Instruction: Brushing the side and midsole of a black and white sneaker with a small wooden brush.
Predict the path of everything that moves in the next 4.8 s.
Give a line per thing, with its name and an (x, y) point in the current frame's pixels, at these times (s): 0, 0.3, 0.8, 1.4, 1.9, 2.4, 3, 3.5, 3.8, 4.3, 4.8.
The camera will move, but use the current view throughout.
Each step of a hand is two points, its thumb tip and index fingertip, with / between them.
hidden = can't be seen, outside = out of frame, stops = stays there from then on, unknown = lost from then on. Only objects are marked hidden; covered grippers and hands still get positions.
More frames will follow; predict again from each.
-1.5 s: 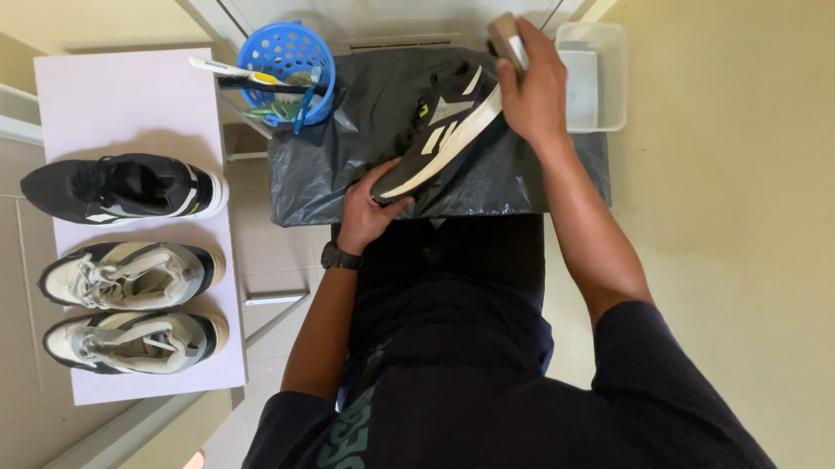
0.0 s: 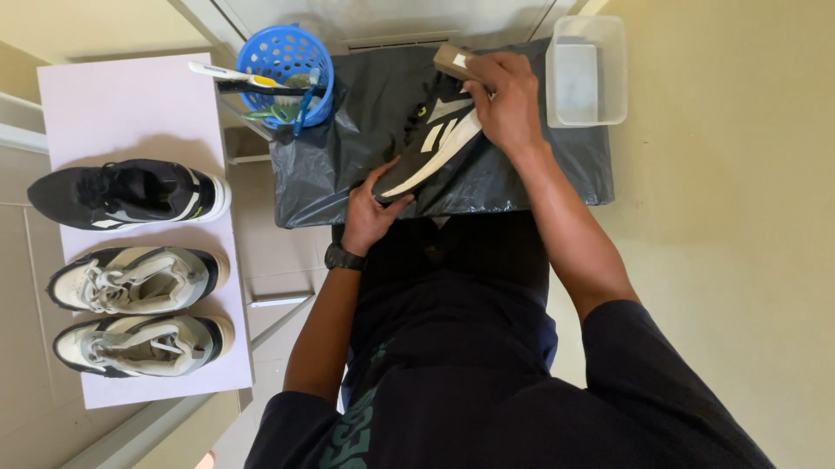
small wooden brush: (463, 65) (464, 68) (413, 131) (428, 131) (468, 71) (460, 78) (411, 142) (461, 67) (462, 69) (406, 153) (452, 96)
black and white sneaker: (437, 137) (435, 139) (449, 118) (452, 120) (438, 136) (438, 135) (453, 116) (439, 136) (440, 137) (449, 122) (441, 136)
right hand: (469, 80)/(468, 63) (468, 83)/(470, 62) (416, 147)/(411, 139) (434, 146)/(431, 141) (475, 89)/(470, 70) (466, 97)/(461, 74) (421, 156)/(414, 157) (475, 83)/(459, 65) (472, 85)/(460, 66) (412, 172)/(409, 166) (454, 114)/(457, 113)

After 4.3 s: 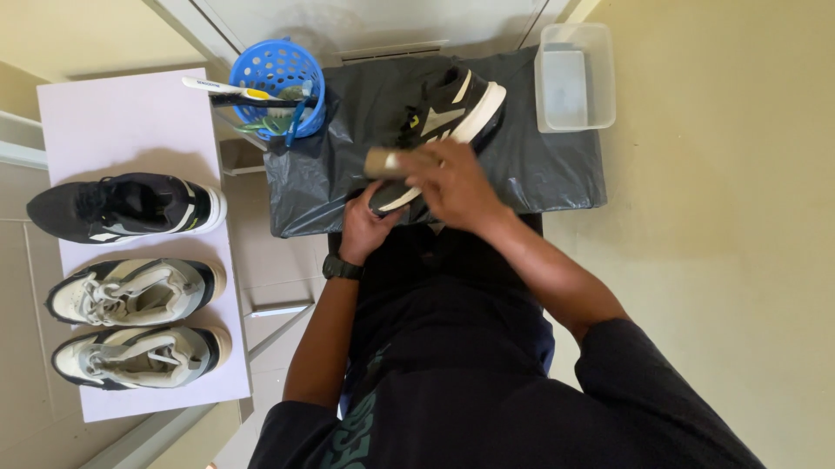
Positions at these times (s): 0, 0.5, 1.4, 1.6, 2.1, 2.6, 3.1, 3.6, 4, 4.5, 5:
small wooden brush: (397, 163) (441, 106) (471, 73) (415, 130) (375, 208) (447, 112) (482, 66) (435, 115) (381, 193) (460, 73) (473, 62)
black and white sneaker: (440, 132) (432, 145) (434, 141) (435, 138) (437, 135) (427, 146) (430, 140) (427, 145) (435, 131) (428, 142) (432, 140)
right hand: (403, 180)/(400, 175) (444, 123)/(447, 122) (476, 94)/(477, 69) (423, 147)/(416, 142) (382, 225)/(377, 212) (450, 133)/(454, 126) (484, 86)/(489, 63) (437, 136)/(437, 130) (391, 207)/(386, 198) (468, 92)/(464, 68) (480, 84)/(483, 60)

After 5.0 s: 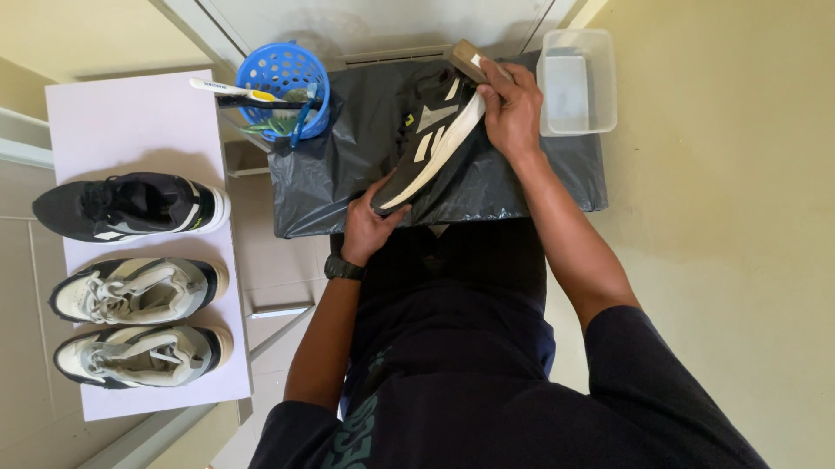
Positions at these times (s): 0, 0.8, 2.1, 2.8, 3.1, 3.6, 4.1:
small wooden brush: (476, 64) (389, 183) (448, 79) (411, 151) (455, 81) (462, 69) (444, 86)
left hand: (409, 208)/(393, 172) (405, 209)/(392, 193) (409, 208)/(391, 175) stops
right hand: (483, 85)/(486, 62) (399, 196)/(395, 190) (454, 98)/(450, 77) (421, 171)/(419, 169) (462, 100)/(458, 79) (469, 87)/(464, 67) (448, 110)/(448, 93)

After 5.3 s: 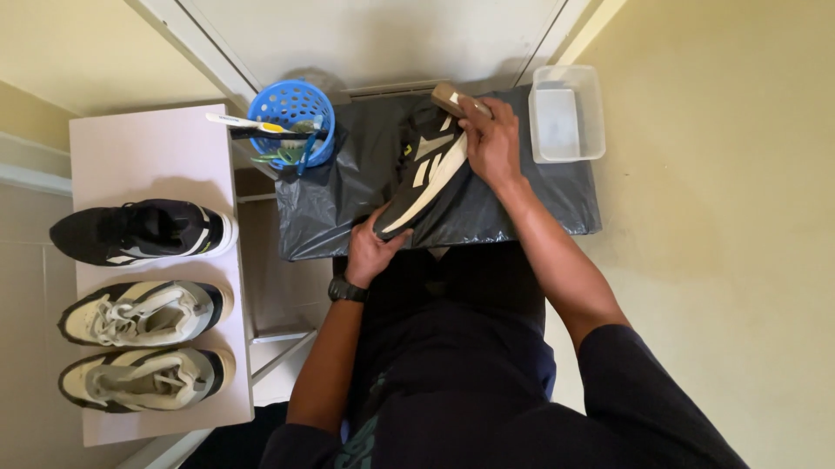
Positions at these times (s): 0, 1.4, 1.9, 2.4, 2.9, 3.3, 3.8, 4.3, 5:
small wooden brush: (458, 103) (398, 191) (451, 107) (451, 108) (390, 207) (386, 217) (454, 114) (446, 124) (386, 216)
left hand: (409, 233)/(394, 206) (408, 232)/(393, 210) (410, 232)/(394, 205) (409, 231)/(394, 205) (405, 230)/(392, 215) (402, 236)/(392, 220) (411, 231)/(394, 204) (410, 232)/(394, 204) (399, 237)/(394, 230)
right hand: (460, 120)/(461, 99) (410, 206)/(400, 201) (458, 123)/(454, 100) (457, 124)/(453, 105) (399, 227)/(395, 218) (394, 233)/(387, 220) (457, 135)/(459, 122) (448, 142)/(449, 136) (396, 232)/(389, 224)

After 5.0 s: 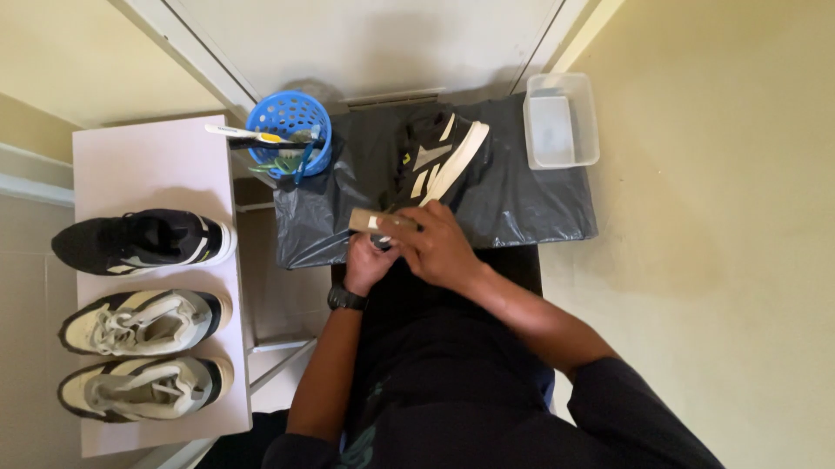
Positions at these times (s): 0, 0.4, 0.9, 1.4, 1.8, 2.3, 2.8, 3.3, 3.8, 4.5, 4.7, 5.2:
small wooden brush: (381, 224) (380, 221) (445, 125) (447, 120) (451, 112) (402, 184) (414, 170) (449, 115) (449, 115) (379, 235) (387, 217) (449, 115)
left hand: (396, 244)/(390, 238) (398, 238)/(390, 238) (406, 238)/(389, 211) (406, 240)/(390, 213) (406, 239)/(391, 212) (406, 239)/(390, 215) (408, 239)/(391, 212) (407, 239)/(390, 212) (407, 239)/(391, 213) (402, 244)/(390, 219) (400, 244)/(388, 227) (407, 238)/(390, 213)
right hand: (390, 240)/(383, 232) (391, 238)/(384, 231) (452, 146)/(451, 125) (452, 138)/(449, 120) (459, 127)/(455, 109) (411, 202)/(404, 189) (419, 184)/(417, 174) (455, 131)/(451, 112) (454, 130)/(452, 113) (392, 247)/(384, 239) (396, 233)/(394, 225) (454, 133)/(453, 117)

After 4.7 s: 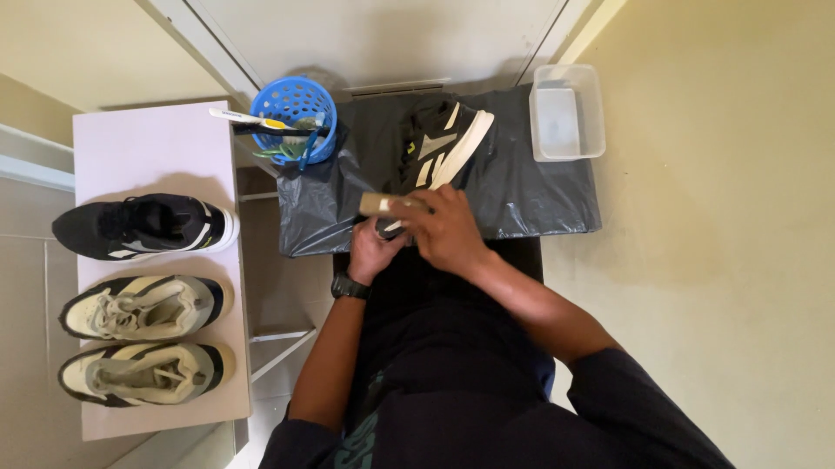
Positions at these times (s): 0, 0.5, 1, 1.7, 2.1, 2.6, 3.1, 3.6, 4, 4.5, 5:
small wooden brush: (391, 206) (455, 104) (455, 105) (385, 211) (411, 169) (445, 112) (446, 112) (415, 159) (373, 234) (454, 122) (465, 100)
right hand: (400, 222)/(398, 214) (460, 123)/(459, 107) (460, 118)/(458, 101) (395, 225)/(394, 221) (424, 185)/(419, 181) (450, 129)/(452, 118) (452, 127)/(449, 113) (422, 174)/(422, 171) (387, 244)/(377, 240) (459, 145)/(462, 133) (470, 113)/(470, 98)

